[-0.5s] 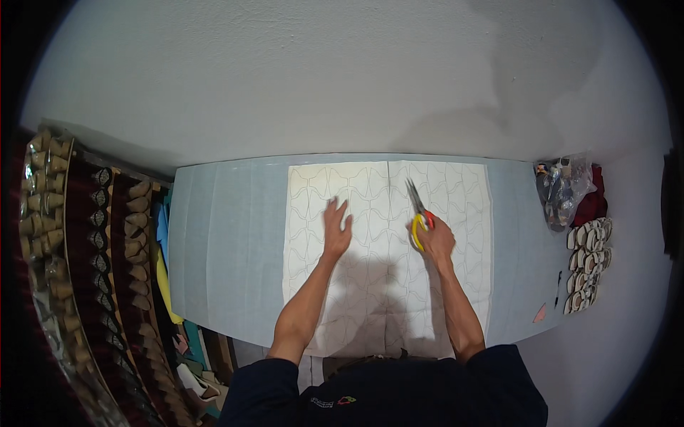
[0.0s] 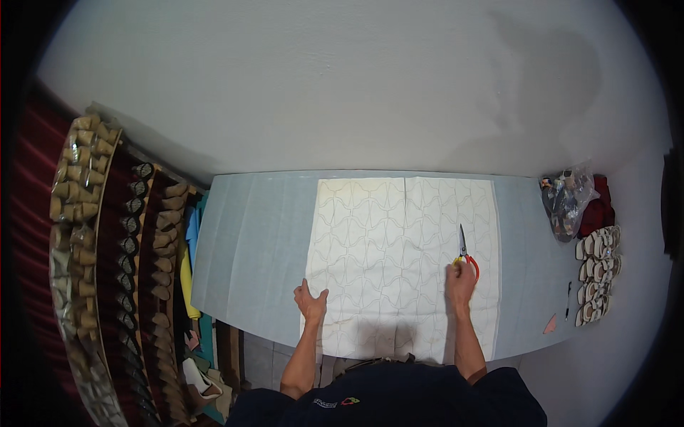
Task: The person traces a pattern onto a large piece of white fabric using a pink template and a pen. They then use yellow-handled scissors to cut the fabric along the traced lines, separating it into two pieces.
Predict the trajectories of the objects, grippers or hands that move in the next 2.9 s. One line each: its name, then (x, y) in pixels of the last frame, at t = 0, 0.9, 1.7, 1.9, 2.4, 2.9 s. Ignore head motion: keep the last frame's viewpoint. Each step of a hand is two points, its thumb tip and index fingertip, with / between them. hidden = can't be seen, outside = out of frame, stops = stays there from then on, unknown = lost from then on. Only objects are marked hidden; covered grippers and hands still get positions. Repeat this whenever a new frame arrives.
yellow and red handled scissors: (465, 256) (452, 277) stops
white fabric piece with tan backing: (358, 265) (202, 283) (307, 278) (304, 279) (296, 274) (274, 279)
left hand: (328, 292)/(304, 280) (119, 174)/(129, 156) (298, 336)/(302, 324) (295, 347)/(302, 335) (290, 327)/(294, 329) (257, 304)/(263, 297)
right hand: (449, 266)/(458, 260) (188, 113)/(213, 90) (368, 318)/(360, 299) (368, 337)/(350, 325) (354, 315)/(361, 307) (357, 290)/(359, 284)

